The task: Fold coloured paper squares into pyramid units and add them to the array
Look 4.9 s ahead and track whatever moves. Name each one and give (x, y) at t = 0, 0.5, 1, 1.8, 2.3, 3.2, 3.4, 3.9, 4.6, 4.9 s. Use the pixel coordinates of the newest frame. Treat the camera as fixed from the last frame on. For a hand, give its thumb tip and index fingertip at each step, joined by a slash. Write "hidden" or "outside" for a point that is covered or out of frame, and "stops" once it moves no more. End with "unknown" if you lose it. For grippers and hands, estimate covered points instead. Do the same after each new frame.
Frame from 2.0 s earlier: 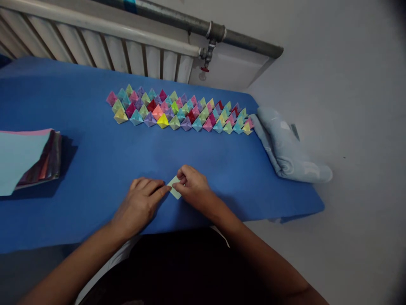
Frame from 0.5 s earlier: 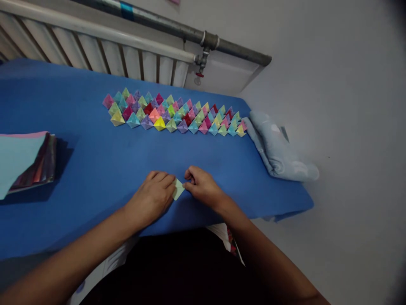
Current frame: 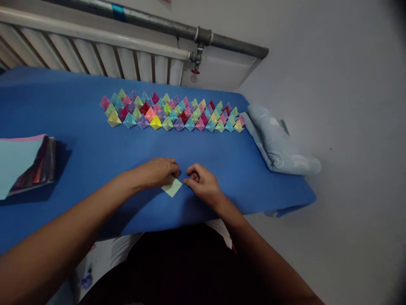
pale green origami paper: (172, 186) (169, 189) (175, 173) (174, 181) (169, 194) (169, 194) (169, 194) (170, 192) (171, 188) (169, 187)
left hand: (168, 179)/(175, 180) (166, 184)/(168, 182) (175, 174)/(163, 174) (170, 178)/(174, 181) (163, 198)/(171, 194) (162, 198)/(166, 199) (163, 198)/(167, 199) (162, 197)/(173, 191) (167, 191)/(170, 190) (168, 188)/(170, 179)
right hand: (185, 180)/(187, 175) (189, 184)/(190, 182) (177, 181)/(179, 180) (179, 180)/(174, 182) (175, 196)/(170, 193) (176, 198)/(171, 196) (178, 197)/(172, 195) (178, 195)/(175, 195) (176, 190)/(177, 194) (176, 188)/(177, 194)

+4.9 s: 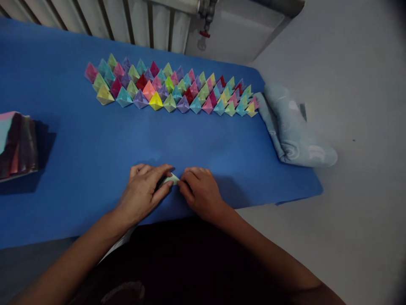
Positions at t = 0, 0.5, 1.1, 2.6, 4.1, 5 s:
left hand: (172, 181)/(174, 170) (171, 175)/(173, 165) (171, 174)/(172, 163) (169, 176)/(170, 179) (163, 181)/(166, 174) (163, 190)/(169, 185)
right hand: (180, 179)/(181, 185) (179, 177)/(181, 184) (178, 176)/(180, 181) (177, 182)/(173, 187) (181, 180)/(189, 182) (184, 181)/(189, 182)

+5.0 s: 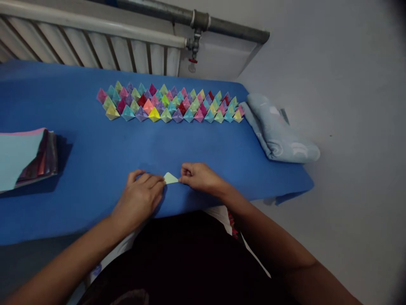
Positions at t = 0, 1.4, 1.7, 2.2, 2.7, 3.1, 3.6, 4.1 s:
left hand: (162, 186)/(167, 183) (171, 174)/(170, 170) (172, 175)/(166, 168) (174, 181)/(170, 182) (171, 178)/(164, 189) (172, 180)/(168, 191) stops
right hand: (180, 179)/(184, 179) (176, 173)/(170, 173) (177, 177)/(171, 177) (171, 171)/(173, 174) (172, 171)/(173, 177) (171, 173)/(172, 179) (170, 176)/(172, 178) (171, 181)/(171, 174)

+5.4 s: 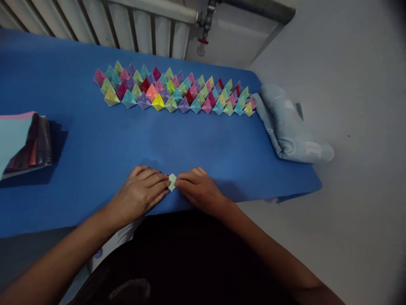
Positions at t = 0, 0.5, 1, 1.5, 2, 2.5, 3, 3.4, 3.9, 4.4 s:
left hand: (168, 188)/(172, 183) (167, 184)/(172, 182) (167, 179)/(167, 180) (168, 176)/(164, 181) (168, 176)/(165, 180) (169, 177)/(169, 175) (165, 188)/(175, 179) (162, 188)/(171, 180) (153, 189)/(167, 180) (153, 190)/(166, 181)
right hand: (178, 185)/(176, 188) (178, 186)/(176, 185) (178, 179)/(176, 182) (177, 176)/(178, 182) (177, 176)/(179, 182) (176, 176)/(181, 182) (182, 179)/(182, 179) (173, 178)/(172, 180) (171, 178)/(174, 177) (177, 178)/(178, 177)

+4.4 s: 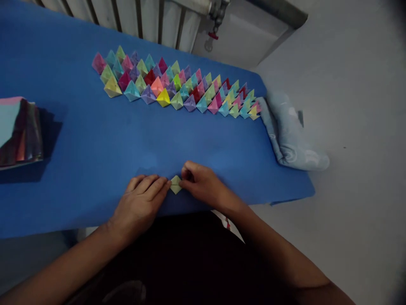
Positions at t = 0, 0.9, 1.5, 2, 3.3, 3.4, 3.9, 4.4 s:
pale green origami paper: (176, 185) (174, 186) (188, 176) (186, 183) stops
left hand: (157, 193)/(170, 184) (173, 185)/(169, 181) (182, 180)/(183, 175) (184, 186)/(185, 188) (183, 186)/(179, 186) (182, 185)/(179, 186) (181, 181)/(177, 186) (179, 180)/(176, 184)
right hand: (181, 181)/(183, 180) (195, 179)/(195, 177) (189, 179)/(186, 182) (189, 183)/(183, 181) (190, 184)/(188, 185) (190, 184)/(188, 185) (190, 179)/(191, 185) (190, 179)/(192, 183)

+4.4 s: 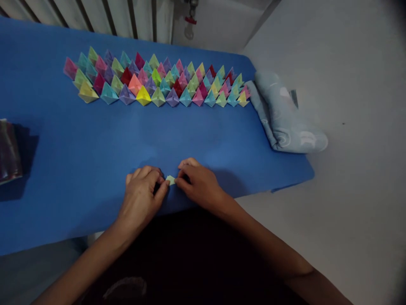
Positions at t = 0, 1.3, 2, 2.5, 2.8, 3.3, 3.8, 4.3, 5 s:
pale green origami paper: (171, 180) (165, 183) (165, 182) (168, 179) (170, 181) (168, 182) (169, 181) (169, 180) (178, 114)
left hand: (166, 179)/(163, 183) (154, 197)/(168, 186) (150, 196)/(165, 187) (154, 194)/(167, 184) (154, 195)/(168, 184) (151, 199)/(166, 187) (154, 197)/(166, 186) (168, 184)/(163, 179) (178, 114)/(170, 112)
right hand: (178, 176)/(180, 181) (170, 178)/(169, 181) (171, 181)/(171, 179) (173, 180)/(174, 179) (179, 179)/(179, 178) (176, 180)/(177, 179) (180, 178)/(182, 178) (188, 177)/(190, 176) (188, 108)/(187, 109)

